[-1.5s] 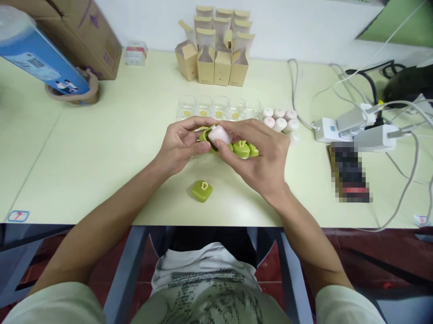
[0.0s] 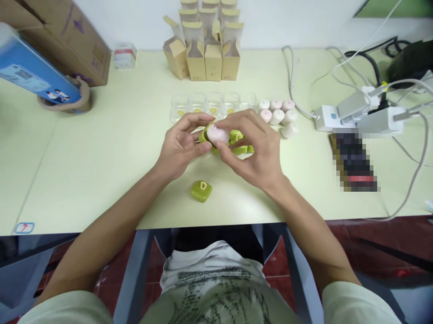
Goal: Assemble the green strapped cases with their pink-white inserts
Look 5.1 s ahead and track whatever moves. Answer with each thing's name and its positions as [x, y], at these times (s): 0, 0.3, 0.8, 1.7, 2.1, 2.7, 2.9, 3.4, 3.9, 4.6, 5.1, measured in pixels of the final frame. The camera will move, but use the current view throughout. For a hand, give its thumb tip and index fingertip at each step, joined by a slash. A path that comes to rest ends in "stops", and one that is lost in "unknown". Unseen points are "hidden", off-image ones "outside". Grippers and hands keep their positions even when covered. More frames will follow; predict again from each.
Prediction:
green strapped case: [206, 137] [205, 137] [206, 132] [208, 133] [207, 132] [210, 136] [225, 129] [214, 137] [212, 137] [217, 133] [221, 133]
pale pink roller insert: [218, 135] [217, 136] [221, 129] [217, 135] [217, 136] [220, 137] [222, 139] [219, 146] [218, 145] [227, 136] [223, 139]
left hand: [214, 148]/[210, 122] [215, 153]/[207, 126] [212, 149]/[207, 120] [215, 144]/[213, 122] [214, 149]/[210, 122] [212, 146]/[208, 133] [215, 144]/[210, 126] [214, 142]/[214, 129] [209, 144]/[213, 129] [209, 138]/[214, 125] [223, 155]/[220, 124]
right hand: [218, 141]/[213, 130] [217, 141]/[209, 127] [218, 137]/[214, 123] [212, 140]/[214, 140] [214, 138]/[213, 138] [211, 144]/[209, 130] [217, 141]/[210, 131] [214, 150]/[204, 143] [210, 150]/[202, 143] [217, 145]/[211, 127] [212, 151]/[216, 130]

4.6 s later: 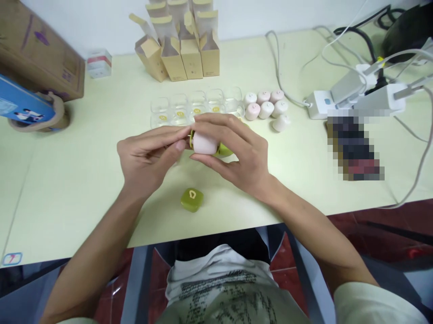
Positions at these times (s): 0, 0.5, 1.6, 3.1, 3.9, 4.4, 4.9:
green strapped case: [194, 140] [181, 141] [155, 142] [137, 145] [125, 152] hidden [91, 109]
pale pink roller insert: [205, 142] [201, 146] [200, 146] [199, 145] [197, 150] [199, 140] [181, 129]
left hand: [188, 145]/[188, 131] [204, 162]/[196, 129] [209, 165]/[198, 131] [195, 160]/[189, 121] [188, 157]/[194, 130] [169, 157]/[169, 145] unknown
right hand: [195, 153]/[185, 134] [191, 160]/[192, 136] [192, 161]/[196, 134] [192, 157]/[191, 126] [201, 146]/[191, 126] [206, 137]/[194, 124] [189, 134]/[181, 104]

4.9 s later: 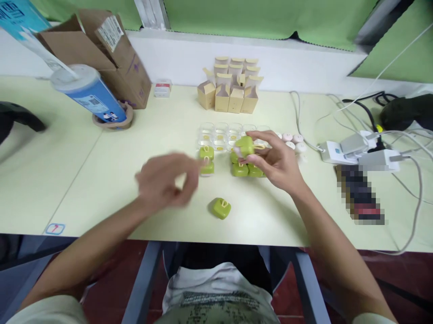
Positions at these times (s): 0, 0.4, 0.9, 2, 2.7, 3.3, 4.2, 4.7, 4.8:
green strapped case: [244, 145] [218, 153] [218, 153] [222, 158] [222, 158] [222, 158] [221, 154] stops
right hand: [245, 157]/[241, 136] [224, 158]/[217, 149] [222, 157]/[219, 152] [229, 129]/[223, 125] [227, 128]/[220, 128] [224, 161]/[219, 159] [222, 145]/[224, 150] [249, 117]/[251, 126] [282, 115]/[280, 124]

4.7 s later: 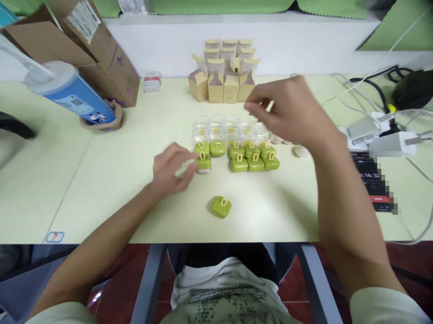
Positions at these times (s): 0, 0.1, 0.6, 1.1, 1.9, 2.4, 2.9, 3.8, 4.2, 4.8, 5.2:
green strapped case: [221, 206] [221, 206] [223, 194] [225, 191] [217, 185] [215, 179] [212, 176] [224, 191] [222, 194] [223, 191] [223, 189]
pinkish-white roller insert: [300, 150] [300, 150] [304, 151] [246, 186] [229, 187] [226, 184] [225, 180] [234, 192] [231, 194] [233, 191] [232, 190]
left hand: [197, 166]/[201, 158] [218, 202]/[225, 189] [224, 218]/[233, 187] [228, 209]/[231, 181] [224, 200]/[225, 174] [223, 189]/[225, 172] [219, 195]/[219, 167] [222, 191]/[232, 187] [221, 191]/[229, 188] [221, 188]/[227, 186] [220, 187]/[226, 185]
right hand: [246, 105]/[248, 116] [283, 101]/[281, 112] [296, 151]/[318, 141] [243, 194]/[243, 176] [227, 190]/[222, 177] [224, 185]/[220, 175] [217, 191]/[220, 171] [229, 199]/[225, 185] [225, 202]/[225, 187] [224, 202]/[228, 184] [223, 198]/[228, 183]

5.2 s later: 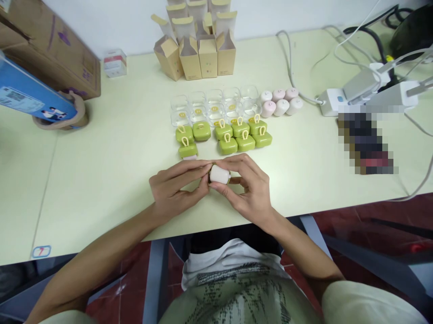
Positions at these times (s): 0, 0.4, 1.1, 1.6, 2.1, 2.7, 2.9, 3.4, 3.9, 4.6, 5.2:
green strapped case: [210, 176] [212, 176] hidden hidden [219, 168] [217, 176] [218, 177] [224, 181] [220, 182] [239, 137] [203, 151]
pinkish-white roller insert: [220, 175] [222, 174] [217, 175] [219, 182] [211, 169] [208, 174] [209, 176] [217, 185] [216, 189] [235, 150] hidden
left hand: [207, 173]/[213, 171] [207, 174]/[215, 170] [222, 183]/[223, 166] [220, 187]/[226, 176] [216, 180]/[216, 157] [221, 192]/[219, 162] [221, 191]/[221, 165] [212, 188]/[218, 170] [216, 201]/[217, 173] [177, 154]/[175, 147] [186, 161]/[185, 154]
right hand: [211, 185]/[213, 167] [210, 189]/[215, 166] [225, 182]/[217, 169] [227, 185]/[219, 173] [218, 186]/[223, 155] [221, 185]/[224, 171] [229, 179]/[225, 181] [233, 176]/[231, 177] [226, 177]/[229, 176] [243, 146]/[232, 122] [202, 158]/[199, 139]

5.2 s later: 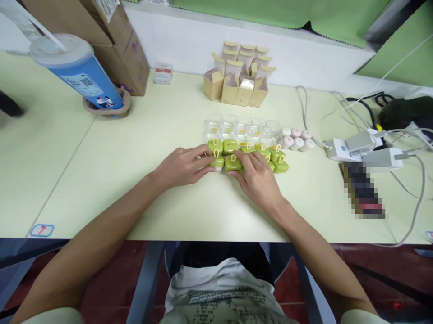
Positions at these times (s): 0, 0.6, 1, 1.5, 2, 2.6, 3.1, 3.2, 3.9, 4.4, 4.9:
green strapped case: hidden hidden hidden hidden hidden hidden hidden hidden [250, 169] [251, 205] [238, 213]
green strapped case: [248, 149] [248, 149] [248, 149] [248, 149] [248, 149] [248, 149] [248, 149] [248, 149] [246, 154] [244, 190] [254, 198]
left hand: [214, 168]/[213, 162] [213, 166]/[214, 162] [213, 165]/[213, 161] [213, 166]/[215, 161] [214, 167]/[213, 157] [215, 165]/[205, 156] [216, 163]/[209, 158] [211, 154]/[205, 154] [207, 149]/[202, 153] [237, 190]/[244, 187] [235, 213]/[241, 204]
right hand: [228, 169]/[229, 152] [232, 168]/[228, 163] [232, 165]/[230, 161] [235, 162]/[229, 161] [230, 164]/[227, 159] [234, 163]/[230, 157] [232, 164]/[231, 156] [232, 165]/[231, 155] [239, 175]/[242, 153] [248, 206]/[245, 193] [254, 207]/[252, 192]

